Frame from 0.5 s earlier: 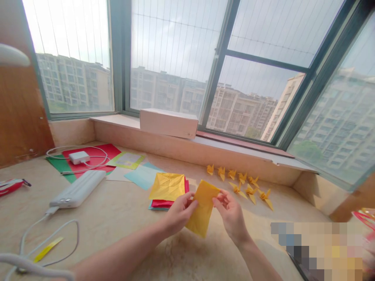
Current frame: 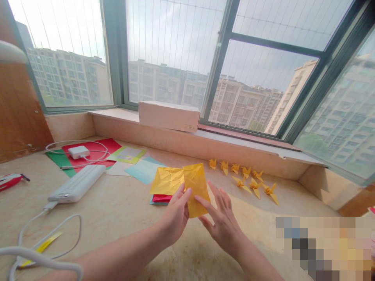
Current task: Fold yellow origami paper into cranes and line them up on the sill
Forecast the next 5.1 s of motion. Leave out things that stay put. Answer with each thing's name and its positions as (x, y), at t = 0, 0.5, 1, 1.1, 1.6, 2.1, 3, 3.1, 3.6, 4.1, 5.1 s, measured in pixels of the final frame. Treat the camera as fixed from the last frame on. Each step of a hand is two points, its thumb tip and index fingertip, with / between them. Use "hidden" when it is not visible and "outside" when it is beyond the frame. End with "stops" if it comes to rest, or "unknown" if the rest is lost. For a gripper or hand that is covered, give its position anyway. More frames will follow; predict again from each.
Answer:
yellow origami paper sheet: (196, 190) (201, 188) (200, 196) (200, 194) (203, 193) (197, 209) (205, 191) (206, 191) (204, 190) (206, 193) (203, 204)
left hand: (194, 189)/(194, 180) (201, 195)/(201, 185) (207, 207)/(209, 198) (209, 209)/(211, 200) (210, 207)/(209, 213) (189, 181)/(204, 196) (204, 201)/(202, 197) (205, 202)/(204, 196) (205, 197)/(209, 195) (207, 202)/(209, 202) (205, 199)/(206, 201)
right hand: (207, 214)/(196, 200) (214, 207)/(212, 201) (213, 201)/(214, 203) (213, 200)/(215, 198) (216, 195)/(215, 204) (211, 202)/(212, 208) (218, 199)/(211, 202) (218, 199)/(212, 202) (210, 206)/(209, 207) (215, 197)/(214, 193) (204, 209)/(202, 196)

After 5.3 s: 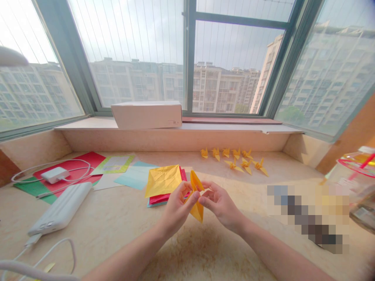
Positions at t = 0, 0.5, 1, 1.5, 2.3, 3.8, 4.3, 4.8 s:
yellow origami paper sheet: (197, 195) (196, 197) (197, 195) (197, 197) (209, 197) (195, 186) (195, 185) (197, 180)
left hand: (200, 193)/(200, 191) (199, 197)/(197, 181) (194, 198)/(198, 182) (195, 197)/(199, 183) (193, 191)/(198, 178) (196, 187)/(193, 183) (196, 187)/(196, 183) (196, 189)/(197, 185)
right hand: (199, 199)/(196, 186) (203, 197)/(199, 186) (198, 198)/(199, 192) (196, 202)/(197, 187) (208, 194)/(207, 191) (207, 184)/(206, 187) (200, 196)/(197, 195) (205, 191)/(202, 183)

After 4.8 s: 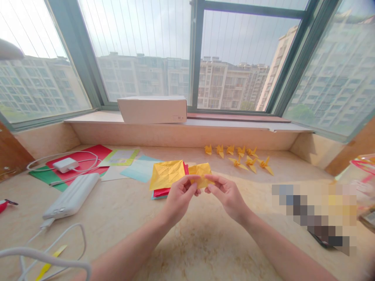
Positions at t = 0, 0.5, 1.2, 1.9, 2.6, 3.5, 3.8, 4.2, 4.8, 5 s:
yellow origami paper sheet: (200, 175) (199, 177) (201, 184) (207, 182) (209, 180) (212, 176) (213, 176) (212, 176) (209, 179) (208, 181)
left hand: (199, 183)/(200, 180) (192, 187)/(197, 186) (192, 188)/(196, 189) (204, 190)/(206, 189) (206, 187)/(205, 191) (202, 187)/(201, 186) (203, 188)/(201, 186) (202, 188)/(200, 189) (200, 184)/(201, 187) (200, 183)/(200, 179)
right hand: (209, 186)/(205, 178) (206, 192)/(202, 188) (204, 203)/(199, 193) (213, 180)/(210, 183) (218, 176)/(219, 168) (221, 174)/(222, 166) (220, 173)/(221, 167) (220, 174)/(221, 167) (217, 177)/(219, 167) (214, 180)/(216, 168)

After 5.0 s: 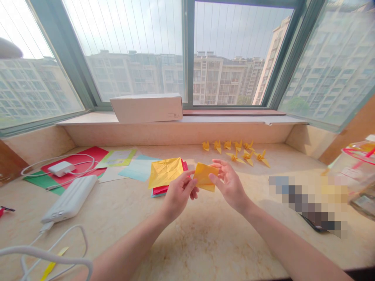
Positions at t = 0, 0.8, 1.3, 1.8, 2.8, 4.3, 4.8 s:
yellow origami paper sheet: (205, 176) (205, 182) (204, 183) (205, 182) (207, 180) (205, 185) (203, 182)
left hand: (197, 179)/(198, 175) (200, 182)/(200, 174) (196, 179)/(198, 175) (198, 180)/(200, 180) (201, 180)/(202, 190) (204, 185)/(203, 196) (204, 184)/(201, 195)
right hand: (211, 175)/(212, 164) (207, 180)/(207, 167) (207, 183)/(208, 180) (210, 179)/(207, 181) (210, 177)/(209, 170) (206, 182)/(208, 171) (209, 180)/(204, 175)

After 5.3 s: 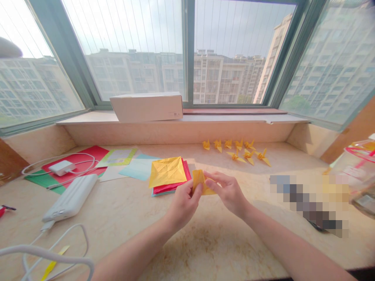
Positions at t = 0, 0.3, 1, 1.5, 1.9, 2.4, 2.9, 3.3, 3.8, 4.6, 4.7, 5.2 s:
yellow origami paper sheet: (202, 183) (204, 184) (198, 182) (205, 189) (207, 190) (200, 182) (201, 181) (198, 173) (202, 178) stops
left hand: (203, 185)/(200, 195) (205, 187)/(200, 197) (202, 181)/(200, 190) (209, 187)/(204, 199) (211, 191)/(205, 202) (204, 181)/(199, 193) (197, 177)/(198, 192) (196, 174)/(201, 184) (199, 177)/(206, 185) (203, 183)/(206, 178) (203, 184)/(205, 178) (204, 183)/(203, 176)
right hand: (206, 183)/(202, 173) (205, 183)/(204, 179) (204, 181)/(203, 187) (206, 181)/(207, 186) (211, 176)/(209, 187) (205, 184)/(202, 172) (209, 179)/(206, 178) (205, 189)/(198, 183) (207, 188)/(204, 187) (199, 193)/(202, 187) (200, 193)/(201, 188) (201, 192)/(201, 190)

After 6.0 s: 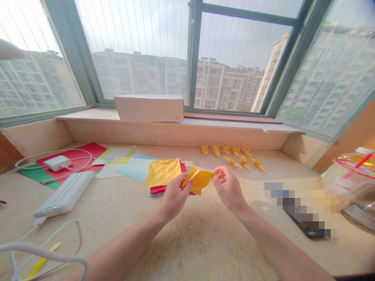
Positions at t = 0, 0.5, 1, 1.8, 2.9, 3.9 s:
yellow origami paper sheet: (198, 180) (198, 181) (196, 194) (200, 193) (202, 195) (202, 189)
right hand: (215, 176)/(215, 175) (209, 177)/(209, 174) (206, 183)/(204, 184) (205, 181)/(205, 175) (211, 176)/(211, 175) (204, 185)/(206, 181)

